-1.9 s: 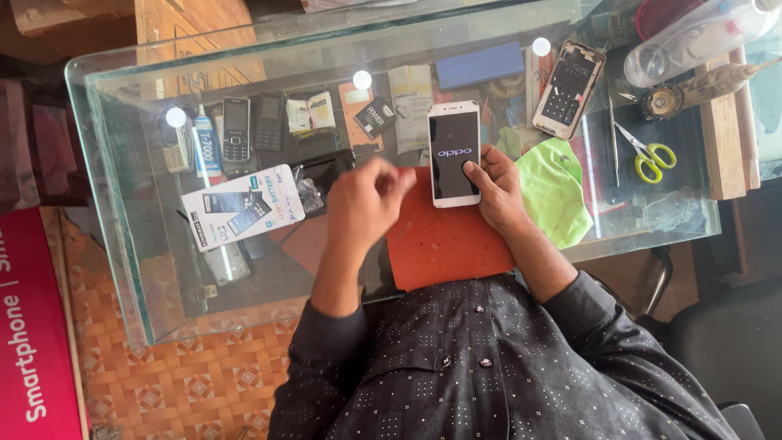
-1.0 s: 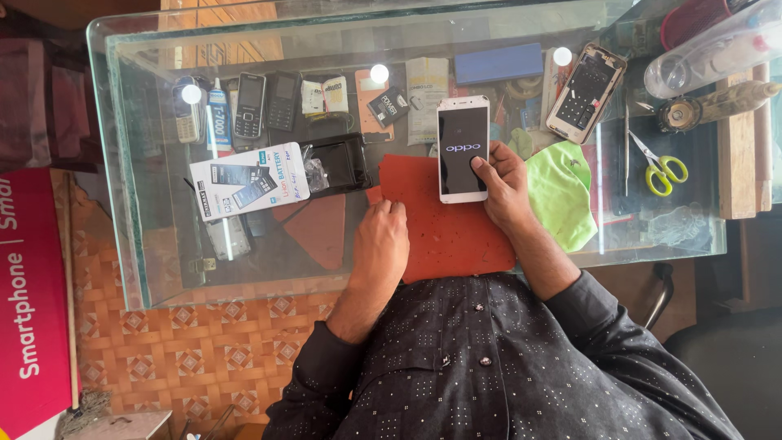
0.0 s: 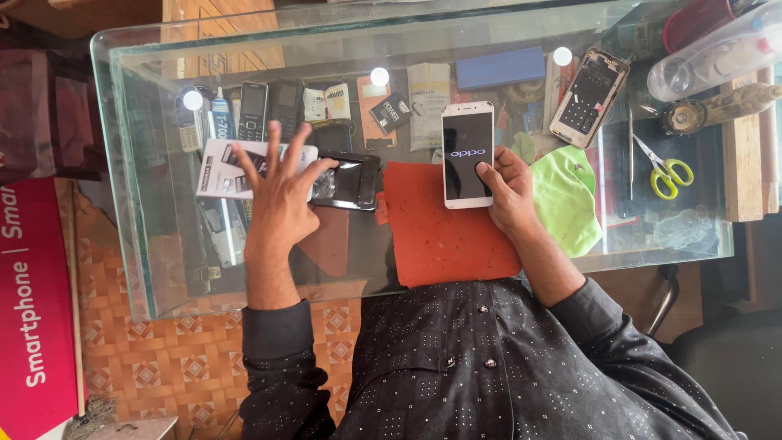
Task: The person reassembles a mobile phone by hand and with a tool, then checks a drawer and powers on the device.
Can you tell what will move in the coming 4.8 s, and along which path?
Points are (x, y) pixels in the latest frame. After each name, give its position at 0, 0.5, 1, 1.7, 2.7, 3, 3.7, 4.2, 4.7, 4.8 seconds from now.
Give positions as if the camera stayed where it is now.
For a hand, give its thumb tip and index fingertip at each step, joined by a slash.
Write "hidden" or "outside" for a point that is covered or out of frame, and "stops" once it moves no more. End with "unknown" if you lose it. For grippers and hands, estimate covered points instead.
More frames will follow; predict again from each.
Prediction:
white Oppo smartphone: (468, 155) (471, 155) (471, 155) (490, 152) (478, 150) (481, 149) (470, 149) stops
battery package with white card and black tray: (283, 174) (278, 176) (319, 196) (264, 182) stops
left hand: (300, 207)/(327, 162) (367, 188)/(315, 142) (329, 221)/(320, 200) (429, 200)/(398, 150) (428, 147)/(419, 121) (438, 108)/(478, 117) (438, 110)/(488, 119) stops
right hand: (481, 164)/(478, 155) (483, 164)/(480, 154) (484, 164)/(481, 155) (502, 162)/(497, 151) (491, 158)/(487, 152) (493, 160)/(489, 150) (492, 156)/(481, 156) stops

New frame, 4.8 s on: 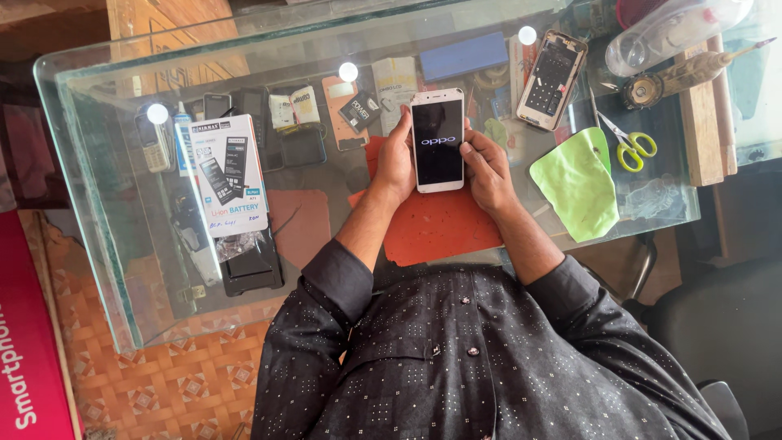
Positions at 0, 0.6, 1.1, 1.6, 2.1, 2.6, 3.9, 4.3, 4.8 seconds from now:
right hand: (465, 145)/(450, 141) (465, 143)/(453, 144) (471, 143)/(456, 144) (497, 131)/(451, 135) (494, 134)/(453, 137) (489, 135)/(454, 138) (454, 153)/(448, 144) stops

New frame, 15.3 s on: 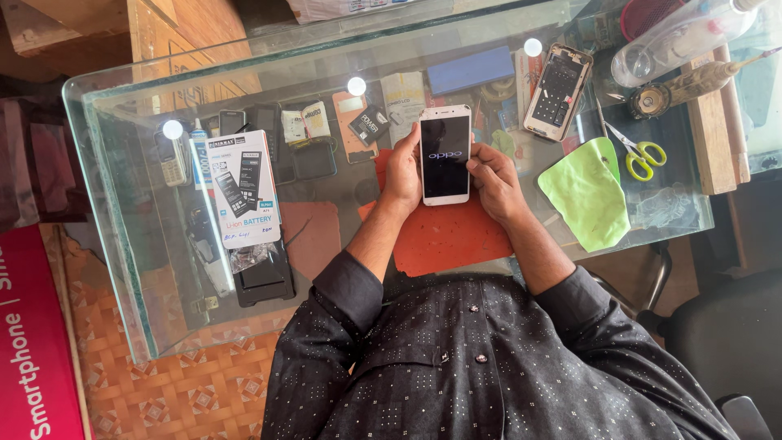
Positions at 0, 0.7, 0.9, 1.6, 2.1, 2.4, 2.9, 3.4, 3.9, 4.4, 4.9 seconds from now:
left hand: (414, 124)/(448, 125) (414, 125)/(445, 125) (414, 125)/(445, 126) (414, 125)/(447, 128) (413, 124)/(446, 128) (409, 122)/(445, 124) (405, 121)/(441, 118) (406, 122)/(444, 120) (407, 123)/(440, 124) (409, 122)/(442, 125) (398, 118)/(441, 113)
right hand: (472, 164)/(457, 155) (472, 165)/(457, 157) (472, 165)/(457, 156) (472, 164)/(458, 158) (472, 167)/(459, 160) (448, 182)/(451, 153) (442, 199)/(449, 148) (444, 191)/(449, 149) (448, 181)/(449, 149) (465, 165)/(454, 154) (460, 194)/(450, 143)

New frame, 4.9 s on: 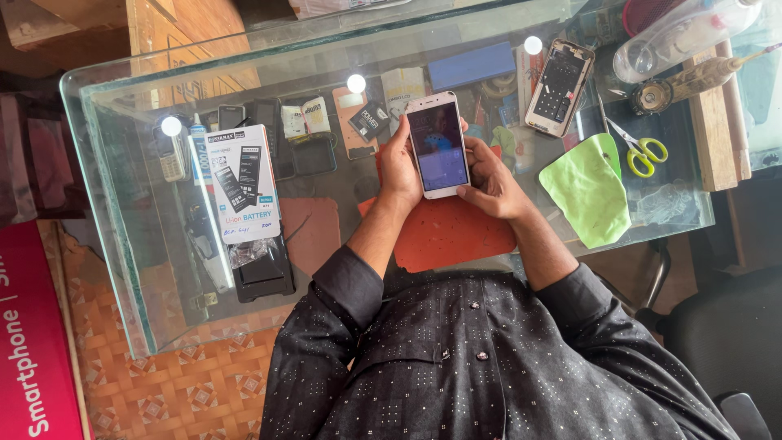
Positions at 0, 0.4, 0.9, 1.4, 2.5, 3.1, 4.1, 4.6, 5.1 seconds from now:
white Oppo smartphone: (437, 145) (446, 148) (453, 149) (463, 150) (460, 149) (455, 147) stops
left hand: (401, 114)/(444, 110) (410, 118)/(445, 118) (428, 127)/(450, 119) (450, 154)/(452, 114) (445, 155)/(449, 114) (441, 148)/(446, 113) (434, 140)/(443, 114) stops
right hand: (462, 191)/(452, 140) (456, 179)/(454, 141) (470, 163)/(460, 141) (467, 149)/(466, 141) (482, 162)/(466, 140) (460, 173)/(465, 141) stops

